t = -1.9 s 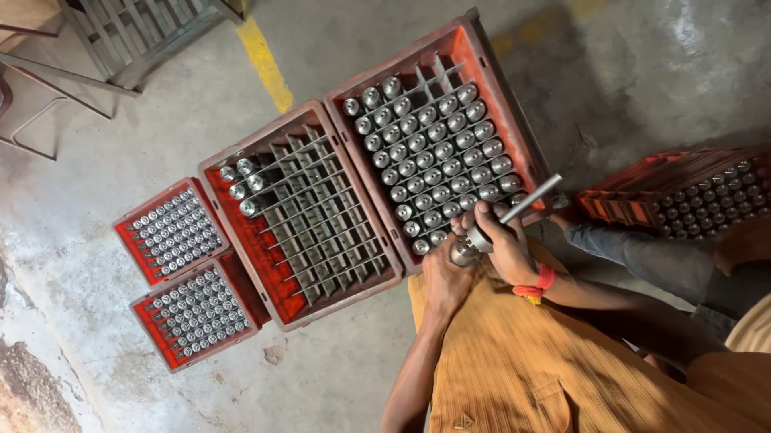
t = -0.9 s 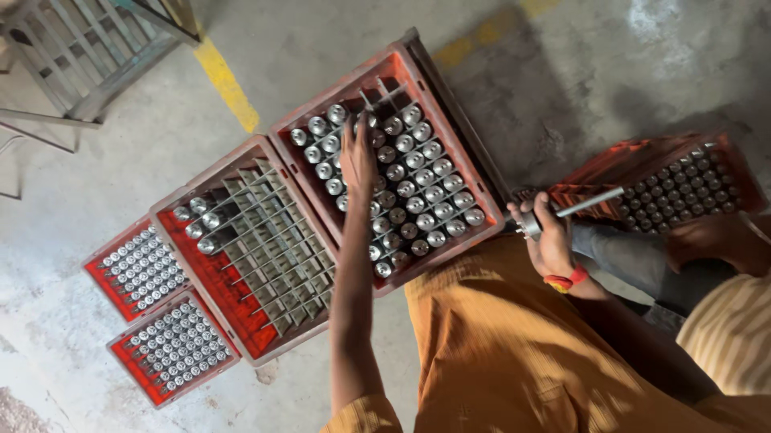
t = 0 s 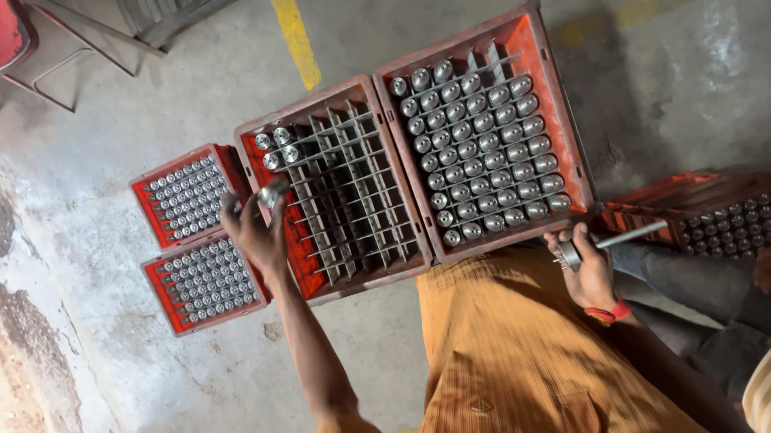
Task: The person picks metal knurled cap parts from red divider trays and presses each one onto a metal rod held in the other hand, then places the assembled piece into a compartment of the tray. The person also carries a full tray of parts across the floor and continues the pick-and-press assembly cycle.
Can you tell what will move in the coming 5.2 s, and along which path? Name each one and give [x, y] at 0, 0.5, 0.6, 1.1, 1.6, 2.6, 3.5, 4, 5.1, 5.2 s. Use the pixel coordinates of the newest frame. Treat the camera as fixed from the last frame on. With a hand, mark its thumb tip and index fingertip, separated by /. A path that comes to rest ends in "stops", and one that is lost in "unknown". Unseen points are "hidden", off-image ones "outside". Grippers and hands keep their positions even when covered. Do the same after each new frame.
metal pin tool with rod handle: [598, 245] [529, 215] [534, 220] [573, 203] [648, 180] [574, 243] [554, 221] [636, 206] [611, 242] [595, 234]
shiny metal cylinder: [272, 194] [486, 245] [502, 246] [541, 230] [457, 65] [463, 62] stops
shiny metal cylinder: [292, 154] [292, 154] [292, 154] [292, 154] [292, 154] [282, 159] [528, 246] [476, 75] [492, 74] [492, 74]
shiny metal cylinder: [272, 160] [272, 160] [272, 160] [272, 160] [272, 160] [272, 160] [272, 160] [272, 160] [272, 186] [291, 209]
left hand: [285, 195]/[258, 189] [495, 248]/[484, 242] [514, 249]/[500, 230] [552, 248]/[535, 223] [446, 85]/[450, 38] [295, 158]/[270, 151] [539, 259]/[522, 237] [460, 91]/[479, 51] [286, 185]/[259, 176] [315, 203]/[288, 192]
right hand: [581, 225]/[568, 232] [508, 203]/[500, 218] [512, 205]/[503, 225] [552, 192]/[547, 211] [639, 158]/[623, 168] [556, 229]/[544, 238] [529, 216]/[521, 237] [629, 185]/[612, 195] [600, 221]/[583, 232] [580, 217]/[567, 229]

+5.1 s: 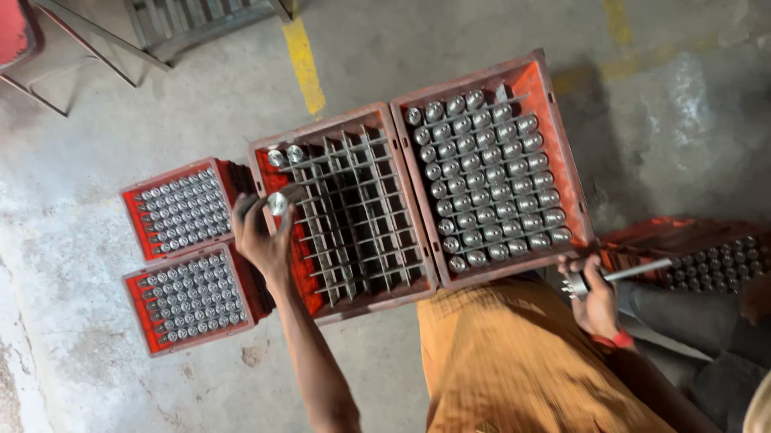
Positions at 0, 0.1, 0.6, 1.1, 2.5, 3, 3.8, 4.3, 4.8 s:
metal pin tool with rod handle: [605, 278] [590, 269] [540, 245] [615, 203] [603, 297] [544, 247] [630, 239] [616, 264] [609, 290]
shiny metal cylinder: [281, 202] [299, 226] [506, 273] [518, 209] [522, 105] stops
shiny metal cylinder: [295, 154] [295, 154] [295, 154] [295, 154] [308, 191] [511, 275] [489, 95] [496, 92] [496, 92]
shiny metal cylinder: [276, 158] [276, 158] [276, 158] [276, 158] [276, 158] [276, 158] [276, 158] [276, 158] [276, 179]
left hand: [292, 202]/[268, 192] [321, 222]/[295, 209] [513, 279]/[502, 259] [524, 223]/[504, 205] [314, 200]/[290, 188] [516, 281]/[505, 266] [465, 116]/[484, 79] [297, 168]/[264, 157] [286, 186]/[256, 175]
right hand: [594, 257]/[578, 267] [575, 251]/[563, 262] [519, 230]/[509, 251] [603, 185]/[585, 196] [588, 276]/[574, 283] [524, 234]/[516, 254] [623, 219]/[606, 228] [602, 243]/[593, 250] [596, 269]/[580, 281]

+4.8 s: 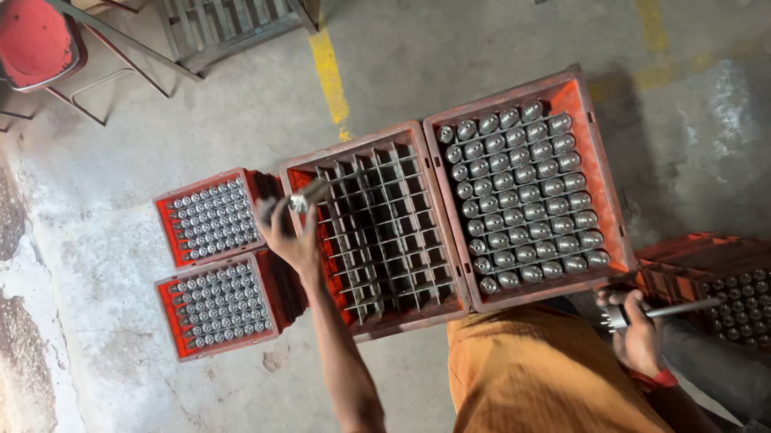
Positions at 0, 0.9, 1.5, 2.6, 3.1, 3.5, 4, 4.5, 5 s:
metal pin tool with rod handle: [647, 314] [581, 261] [678, 284] [515, 267] [510, 273] [556, 275] [614, 271] [669, 369] [750, 355]
shiny metal cylinder: [307, 196] [549, 290] [540, 105] hidden hidden hidden hidden hidden hidden
red divider crate: [526, 192] [526, 192] [526, 192] [491, 181] [487, 195] [522, 195] [551, 199] [591, 288] [644, 375]
left hand: [316, 202]/[288, 191] [557, 306]/[543, 281] [522, 138]/[541, 105] [465, 267]/[462, 249] [455, 275]/[460, 263] [495, 274]/[492, 257] [571, 297]/[568, 274] [519, 221]/[487, 202] [566, 356]/[547, 349]
right hand: [633, 291]/[615, 303] [566, 246]/[553, 265] [672, 259]/[645, 267] [502, 280]/[495, 254] [486, 258]/[475, 265] [518, 259]/[508, 266] [570, 256]/[564, 264] [630, 365]/[627, 366] [712, 396]/[714, 395]

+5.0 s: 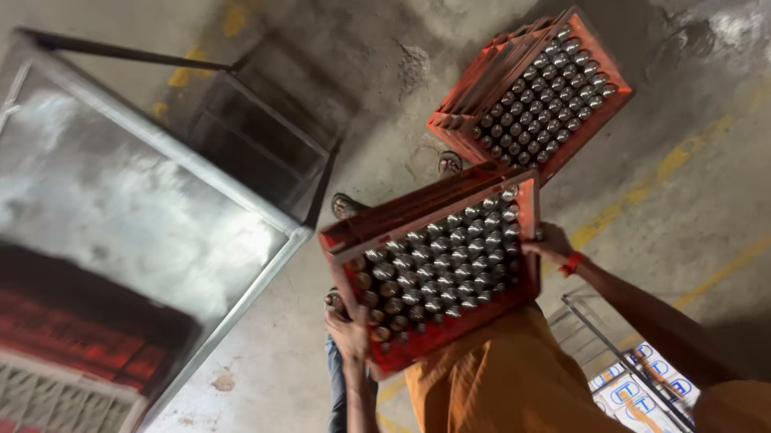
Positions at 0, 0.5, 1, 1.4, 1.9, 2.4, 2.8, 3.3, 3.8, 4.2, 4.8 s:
metal pin tool with rod handle: [508, 201] [574, 139] [646, 70] [468, 226] [205, 281] [155, 267] [250, 188] [259, 151] [206, 346] [212, 377] [134, 388]
red divider crate: [436, 272] [512, 170] [568, 113] [565, 107] [565, 107] [565, 107] [565, 107] hidden hidden hidden hidden
red divider crate: [66, 391] [66, 391] [66, 391] [66, 391] [66, 391] [44, 367] [117, 262] [104, 321] stops
left hand: [362, 301]/[352, 297] [452, 207]/[453, 209] [523, 150]/[485, 165] [396, 272]/[401, 268] [321, 364]/[323, 354] [152, 389]/[131, 415] [226, 293]/[205, 286] [199, 334]/[189, 318] [306, 419]/[314, 422] [300, 423]/[308, 420] outside
right hand: [507, 245]/[514, 238] [551, 126]/[567, 114] [613, 50]/[637, 46] [441, 236]/[450, 236] [170, 299]/[192, 291] [147, 295]/[162, 259] [222, 207]/[223, 166] [211, 145]/[235, 125] [198, 363]/[204, 349] [206, 398]/[214, 373] [139, 412]/[165, 382]

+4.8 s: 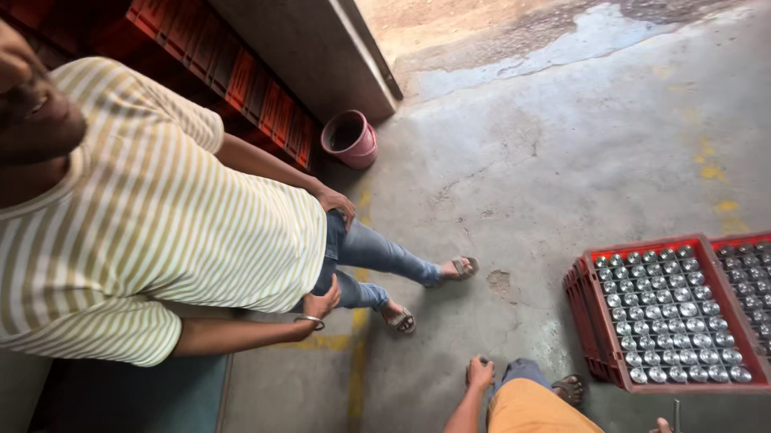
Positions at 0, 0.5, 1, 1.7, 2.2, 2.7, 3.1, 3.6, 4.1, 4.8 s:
metal pin tool with rod handle: [676, 419] outside [679, 429] [562, 411] outside outside outside outside outside outside
red divider crate: [669, 318] [669, 318] [669, 318] [632, 334] [576, 335] outside outside outside outside outside
left hand: [496, 351]/[491, 353] [534, 315]/[523, 313] [520, 328]/[518, 333] [611, 273]/[619, 253] [573, 270]/[570, 262] [605, 338]/[586, 333] outside outside outside outside
right hand: [638, 387]/[635, 412] [660, 392]/[631, 420] [679, 397]/[677, 416] [557, 378]/[543, 390] [527, 384]/[531, 397] outside outside outside outside outside

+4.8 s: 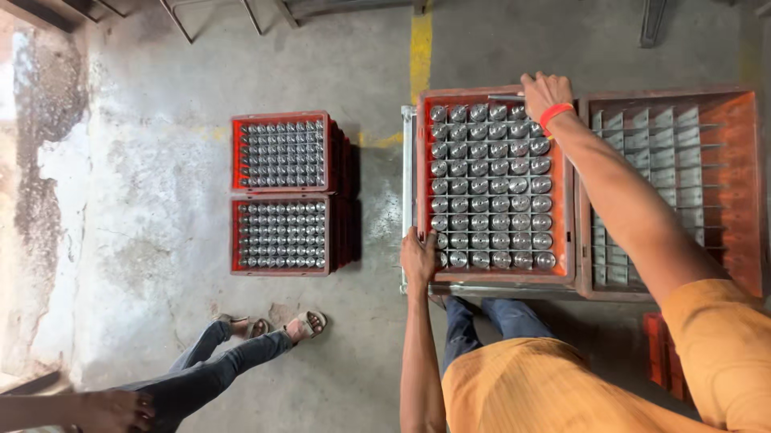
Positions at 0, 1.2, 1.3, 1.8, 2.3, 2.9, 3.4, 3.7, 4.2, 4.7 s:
metal pin tool with rod handle: [516, 97] outside [769, 178] [742, 179] outside [642, 306] [663, 334] [628, 346] [629, 345] [635, 308]
shiny metal cylinder: [545, 260] [545, 260] [545, 260] [545, 260] [545, 260] [545, 260] [545, 260] [545, 272] [589, 263] [611, 303]
red divider crate: [495, 186] [477, 186] [475, 186] [461, 188] [470, 186] [481, 185] stops
left hand: [435, 224]/[420, 232] [431, 239]/[412, 237] [423, 240]/[399, 241] [371, 255]/[366, 263] [379, 248]/[362, 254] [512, 282]/[510, 265] [507, 280]/[524, 266] [504, 275]/[518, 268] [522, 295]/[525, 264] [581, 328]/[567, 312]
right hand: [513, 83]/[517, 72] [750, 160]/outside [724, 174]/outside [699, 173]/[726, 128] outside [627, 290]/[607, 299] [635, 347]/[626, 307] [613, 366]/[600, 326] [602, 365]/[609, 323] [613, 333]/[613, 289]

